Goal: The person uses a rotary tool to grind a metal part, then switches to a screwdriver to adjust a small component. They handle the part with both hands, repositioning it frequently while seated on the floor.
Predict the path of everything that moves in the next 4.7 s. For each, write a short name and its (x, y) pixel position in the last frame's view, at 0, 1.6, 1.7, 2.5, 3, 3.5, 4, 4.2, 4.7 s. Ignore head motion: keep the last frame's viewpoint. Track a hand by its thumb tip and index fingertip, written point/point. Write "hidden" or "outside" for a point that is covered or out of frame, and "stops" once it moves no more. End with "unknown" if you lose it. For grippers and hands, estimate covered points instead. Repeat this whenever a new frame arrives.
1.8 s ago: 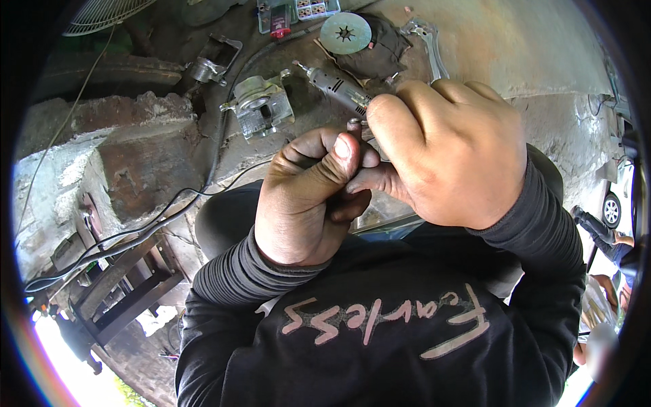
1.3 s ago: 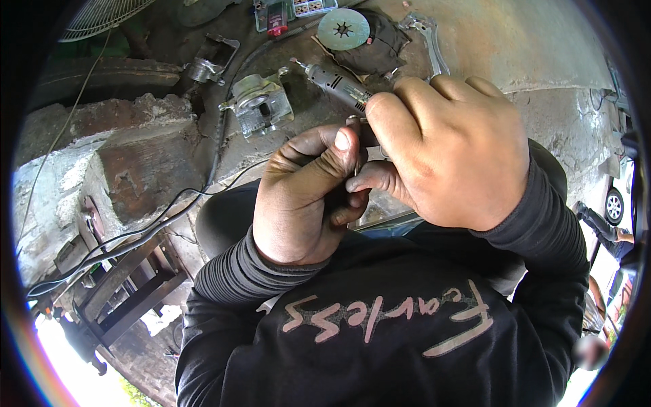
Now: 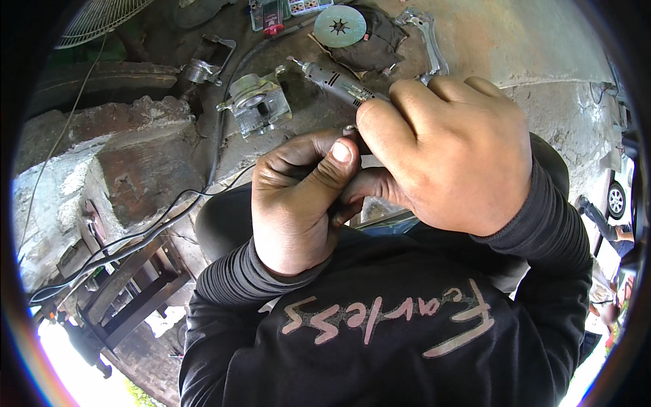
small grinding bit with metal shank: (352, 142) (347, 150) (344, 150) (377, 152) (367, 168) (377, 140) (371, 153) (371, 158) (375, 162)
small red-handled screwdriver: hidden hidden hidden (454, 143) (439, 169) (451, 135) (449, 141) (451, 145) (455, 172)
left hand: (341, 134)/(367, 145) (329, 124)/(362, 148) (329, 123)/(362, 149) (360, 165)/(356, 157) (336, 179)/(340, 174) (354, 155)/(339, 143) (351, 166)/(336, 161) (350, 173)/(335, 171) (350, 178)/(341, 173)
right hand: (373, 177)/(394, 120) (369, 195)/(403, 112) (371, 188)/(402, 105) (401, 164)/(390, 140) (373, 178)/(380, 162) (399, 156)/(392, 123) (395, 173)/(386, 135) (394, 177)/(386, 138) (396, 161)/(394, 150)

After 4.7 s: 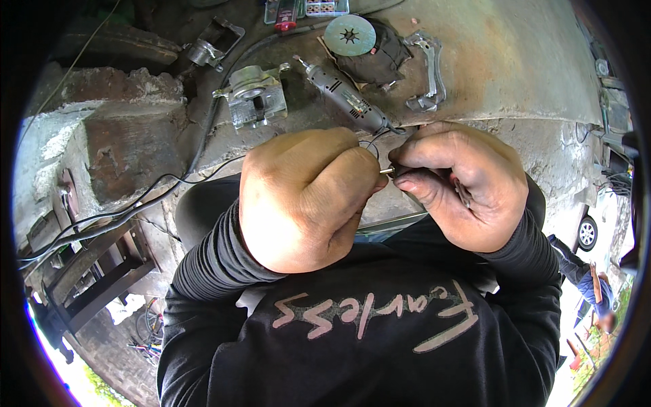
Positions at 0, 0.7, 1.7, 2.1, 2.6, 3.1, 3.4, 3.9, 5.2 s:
small grinding bit with metal shank: (391, 171) (374, 111) hidden hidden hidden hidden hidden hidden hidden
small red-handled screwdriver: (460, 189) (411, 127) (354, 149) (345, 148) (344, 148) (344, 148) (344, 148) (344, 148) hidden
left hand: (361, 183)/(360, 176) (347, 97)/(365, 95) (340, 146)/(346, 149) (340, 147)/(348, 149) (339, 149)/(346, 148) (340, 148)/(347, 147) (340, 147)/(347, 149) (338, 149)/(347, 150) (331, 144)/(343, 147)
right hand: (407, 173)/(412, 163) (385, 117)/(380, 119) (341, 146)/(338, 154) (343, 147)/(338, 154) (343, 149)/(339, 155) (343, 149)/(339, 154) (342, 150)/(340, 155) (342, 149)/(340, 154) (342, 144)/(338, 150)

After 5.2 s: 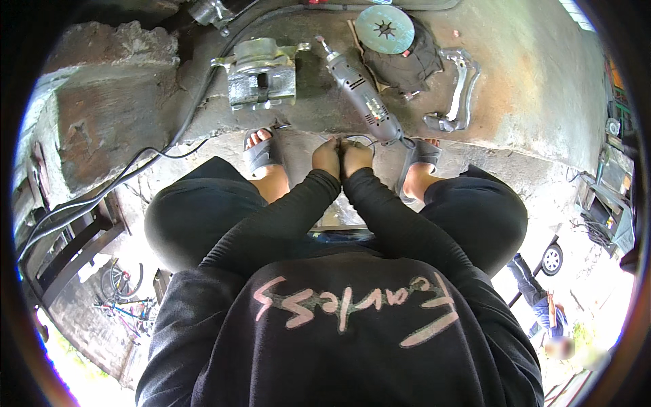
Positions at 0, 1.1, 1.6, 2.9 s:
small grinding bit with metal shank: hidden (413, 391) outside outside
small red-handled screwdriver: hidden (442, 384) (446, 400) outside
left hand: (331, 136)/(343, 141) (418, 403)/(416, 395) outside outside
right hand: (342, 138)/(336, 142) (425, 392)/(408, 374) (420, 405)/(424, 394) outside/(433, 406)

